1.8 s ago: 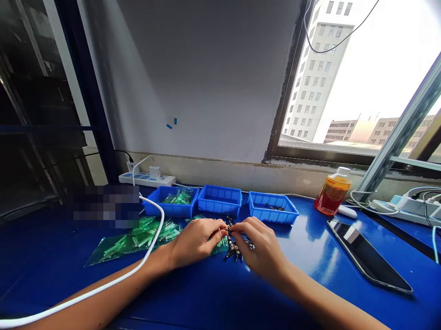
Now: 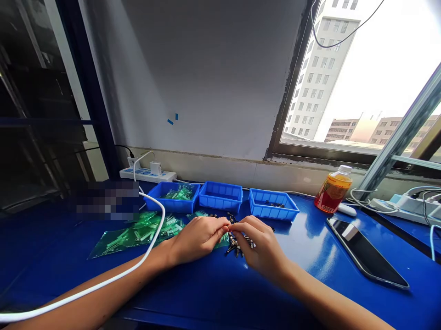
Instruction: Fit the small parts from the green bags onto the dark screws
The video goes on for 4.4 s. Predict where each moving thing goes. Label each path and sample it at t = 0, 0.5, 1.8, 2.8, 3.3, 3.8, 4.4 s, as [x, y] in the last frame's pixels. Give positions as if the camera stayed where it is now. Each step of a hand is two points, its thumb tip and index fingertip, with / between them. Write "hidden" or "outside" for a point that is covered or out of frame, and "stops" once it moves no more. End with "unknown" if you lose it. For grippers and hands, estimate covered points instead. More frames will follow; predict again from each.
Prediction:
left hand: [228, 228]/[225, 240] [229, 230]/[225, 243] [229, 228]/[225, 239] [228, 230]/[222, 243] [228, 232]/[231, 229] [225, 229]/[230, 237] [231, 236]/[231, 246]
right hand: [235, 230]/[226, 232] [239, 228]/[232, 234] [238, 225]/[234, 226] [236, 228]/[231, 231] [237, 226]/[235, 232] [237, 235]/[225, 233] [242, 238]/[231, 239]

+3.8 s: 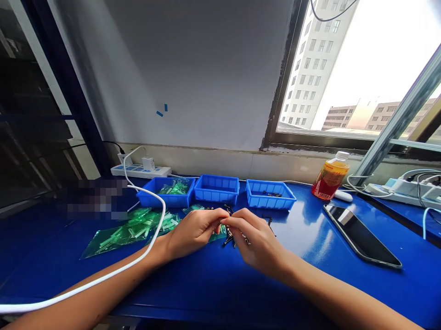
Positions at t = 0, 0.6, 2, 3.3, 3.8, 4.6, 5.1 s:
left hand: [222, 221]/[228, 228] [228, 227]/[229, 237] [224, 227]/[220, 239] [225, 224]/[225, 233] [224, 224]/[228, 229] [224, 221]/[224, 229] [224, 221]/[224, 230]
right hand: [234, 226]/[221, 225] [239, 228]/[227, 230] [232, 222]/[229, 225] stops

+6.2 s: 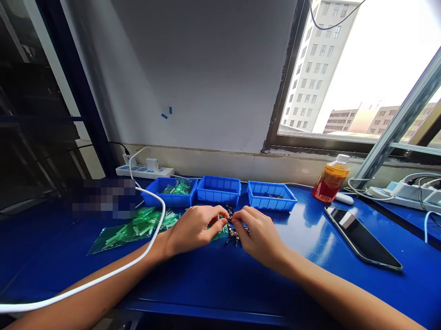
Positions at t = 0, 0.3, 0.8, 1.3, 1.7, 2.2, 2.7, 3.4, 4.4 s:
left hand: [225, 220]/[228, 222] [224, 218]/[225, 223] [226, 222]/[228, 224] [225, 223]/[232, 224] [223, 225]/[232, 228] [223, 224]/[231, 226] [222, 225]/[229, 229] [224, 226]/[228, 233] [225, 226]/[223, 237]

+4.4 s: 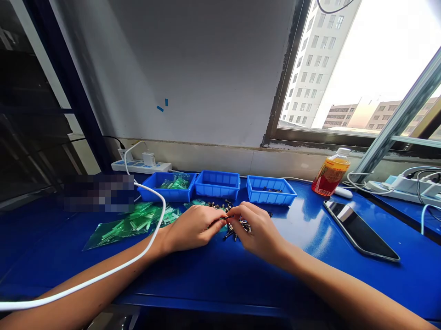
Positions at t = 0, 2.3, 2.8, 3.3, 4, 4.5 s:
small dark screw: [227, 217] [232, 211] [232, 209] [230, 217] [224, 201] [223, 211]
right hand: [230, 217]/[227, 220] [239, 208]/[237, 212] [237, 209]/[234, 214] [233, 215]/[231, 223] [228, 202]/[225, 205] [227, 212]/[225, 216]

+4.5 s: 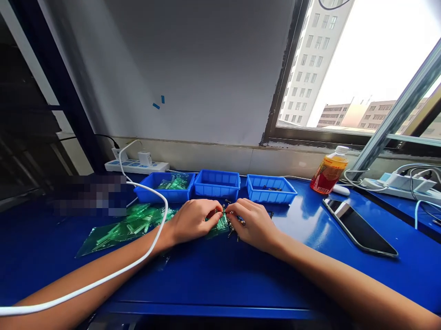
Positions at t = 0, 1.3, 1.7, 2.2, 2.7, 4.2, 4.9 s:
left hand: [221, 214]/[222, 217] [221, 213]/[223, 218] [222, 213]/[223, 216] [221, 211]/[221, 219] [221, 213]/[222, 219] [209, 210]/[213, 209] [210, 212]/[210, 213]
right hand: [229, 212]/[227, 217] [230, 210]/[228, 214] [232, 210]/[228, 216] [231, 212]/[227, 210] [238, 213]/[236, 218] [234, 220]/[232, 217] [238, 208]/[235, 205]

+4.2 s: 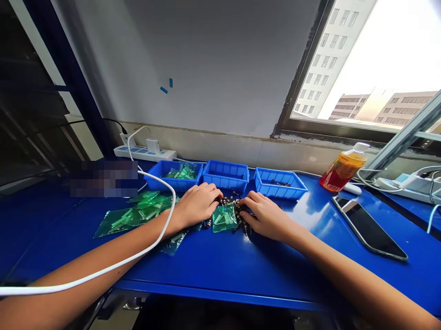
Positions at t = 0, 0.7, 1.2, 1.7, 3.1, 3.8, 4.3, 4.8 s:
left hand: [216, 201]/[221, 201] [218, 203]/[217, 204] [218, 203]/[218, 206] [219, 203]/[219, 205] [228, 211]/[229, 211] [234, 212]/[233, 205] [229, 206]/[231, 205] [231, 207]/[231, 206]
right hand: [241, 213]/[239, 210] [245, 201]/[243, 198] [241, 197]/[238, 201] [246, 192]/[246, 198] [246, 198]/[243, 198] [240, 201]/[242, 210] [237, 206]/[236, 204] [238, 203]/[236, 207]

